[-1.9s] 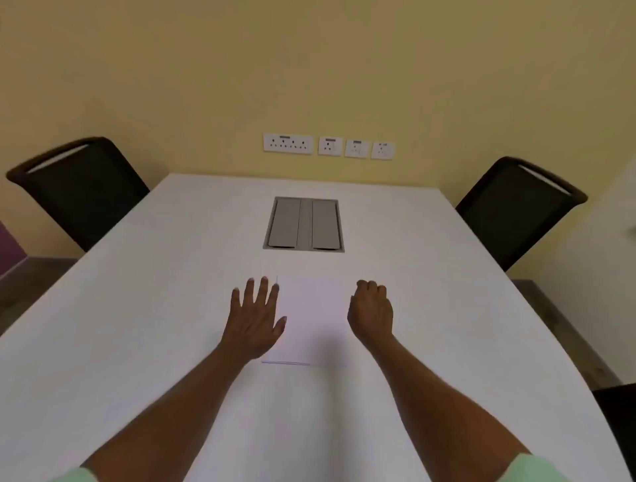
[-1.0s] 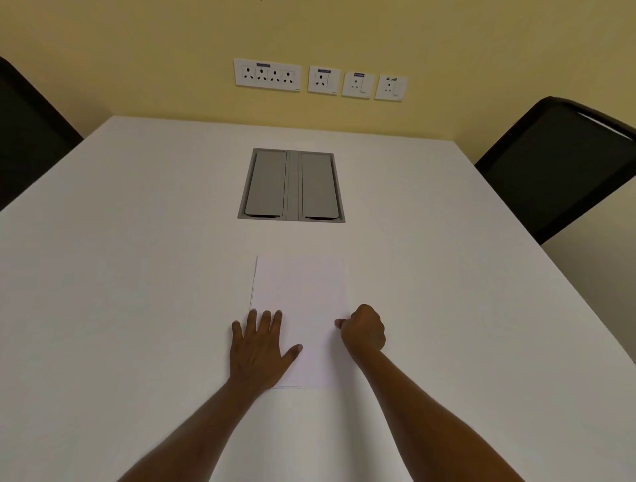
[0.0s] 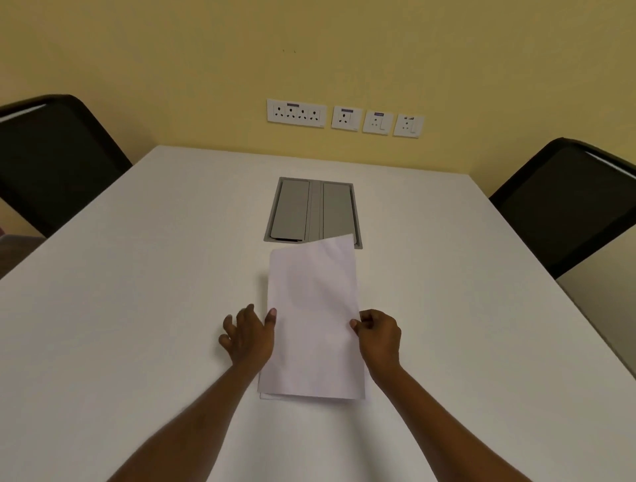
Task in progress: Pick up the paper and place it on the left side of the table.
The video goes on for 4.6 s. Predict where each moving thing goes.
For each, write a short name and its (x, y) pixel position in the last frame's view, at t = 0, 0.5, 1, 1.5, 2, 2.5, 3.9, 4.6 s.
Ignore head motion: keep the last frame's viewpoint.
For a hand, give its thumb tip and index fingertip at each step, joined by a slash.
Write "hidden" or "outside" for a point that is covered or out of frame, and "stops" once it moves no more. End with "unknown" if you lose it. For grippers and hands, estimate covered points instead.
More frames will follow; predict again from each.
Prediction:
white paper sheet: (314, 320) (304, 314) (123, 330) hidden hidden hidden outside (50, 77)
left hand: (271, 311)/(249, 305) (241, 305)/(233, 322) outside unknown
right hand: (354, 323)/(356, 320) (361, 325)/(363, 323) (229, 341)/(233, 364) unknown

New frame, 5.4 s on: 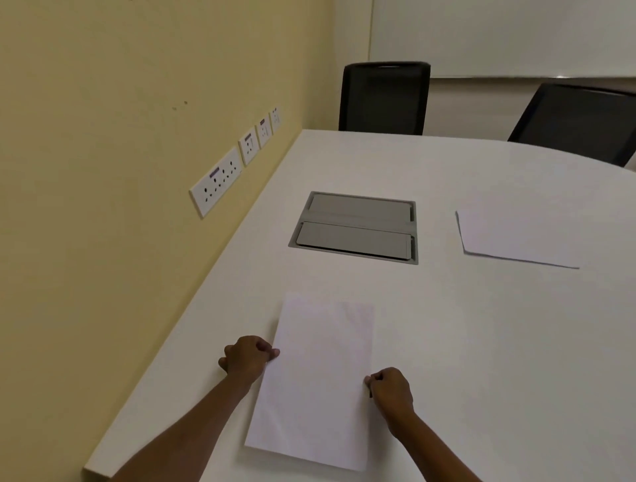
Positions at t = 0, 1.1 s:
left hand: (278, 349)/(270, 356) (305, 360)/(285, 336)
right hand: (370, 382)/(374, 392) (381, 374)/(391, 376)

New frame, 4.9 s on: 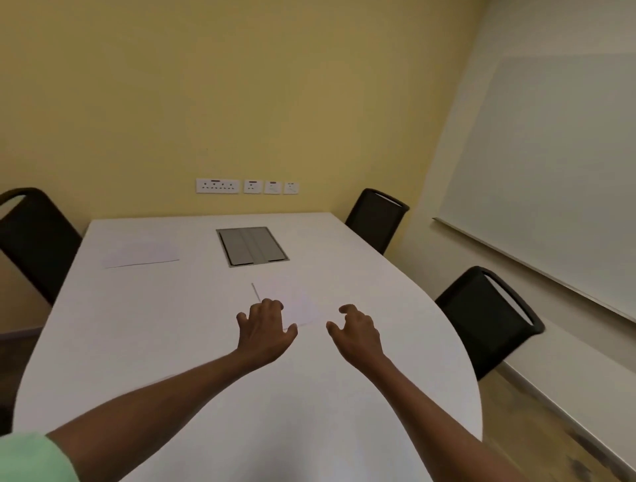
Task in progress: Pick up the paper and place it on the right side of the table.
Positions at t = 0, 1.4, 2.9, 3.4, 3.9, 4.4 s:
white paper sheet: (286, 303) (286, 303) (257, 304) (207, 342) (193, 357) (190, 359)
left hand: (293, 323)/(281, 309) (283, 310)/(271, 300) (222, 306)/(225, 309) (172, 329)/(173, 332) (163, 342)/(163, 344) (154, 348)/(158, 348)
right hand: (329, 322)/(341, 311) (311, 297)/(314, 298) (283, 302)/(283, 302) (223, 365)/(230, 366) (207, 390)/(205, 392) (199, 388)/(203, 394)

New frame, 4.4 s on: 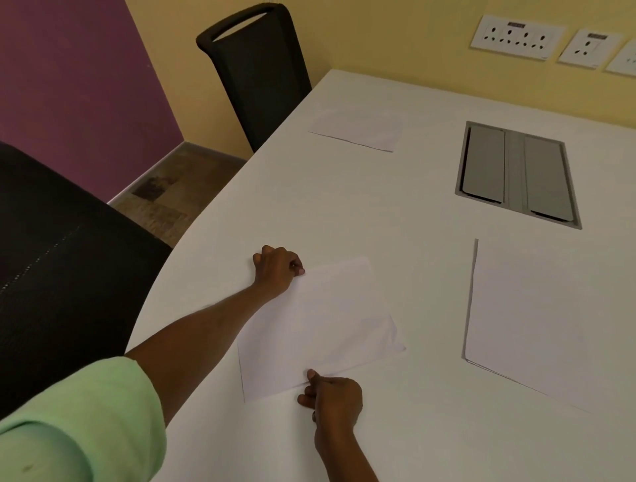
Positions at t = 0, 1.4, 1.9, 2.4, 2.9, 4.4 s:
white paper sheet: (316, 325) (313, 308) stops
white paper sheet: (531, 318) (531, 318) (529, 320) (532, 317) (531, 320) outside
left hand: (296, 268)/(300, 270) (492, 306)/(471, 285) (499, 317)/(479, 287) (471, 298)/(463, 291) (469, 298)/(463, 287) outside
right hand: (307, 376)/(306, 392) (588, 340)/(603, 349) (594, 340)/(593, 335) (610, 331)/(598, 331) (604, 337)/(592, 339) outside

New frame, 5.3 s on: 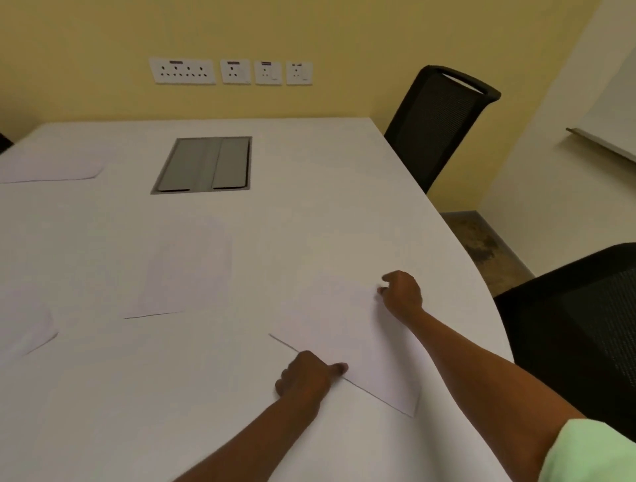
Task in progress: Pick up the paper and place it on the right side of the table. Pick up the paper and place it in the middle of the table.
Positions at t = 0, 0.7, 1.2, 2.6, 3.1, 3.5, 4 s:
white paper sheet: (186, 268) (186, 268) (186, 268) (321, 135) outside hidden outside
left hand: (348, 362)/(318, 371) (161, 297)/(149, 301) (148, 268)/(134, 256) (234, 127)/(239, 126) outside unknown
right hand: (383, 288)/(385, 280) (262, 263)/(281, 253) (222, 256)/(242, 247) (416, 149)/(424, 150) unknown

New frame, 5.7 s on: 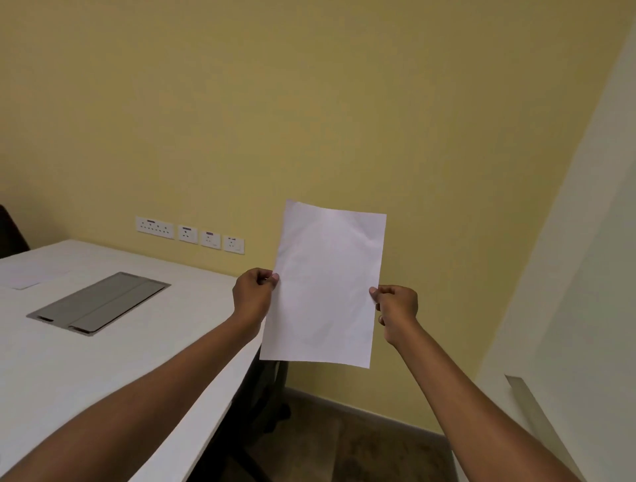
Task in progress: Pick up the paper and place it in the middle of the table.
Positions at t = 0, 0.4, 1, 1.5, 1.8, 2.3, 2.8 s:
white paper sheet: (325, 284) (309, 248) (254, 245) (227, 274) (222, 292) (216, 316) (216, 325)
left hand: (274, 274)/(276, 276) (266, 244)/(268, 248) (226, 252)/(228, 255) (208, 286)/(208, 291) (205, 303)/(205, 307) (198, 330)/(200, 330) (195, 336)/(195, 338)
right hand: (371, 293)/(373, 295) (344, 246)/(346, 247) (275, 233)/(278, 234) (243, 260)/(243, 261) (234, 277)/(234, 278) (225, 303)/(228, 301) (227, 313)/(230, 313)

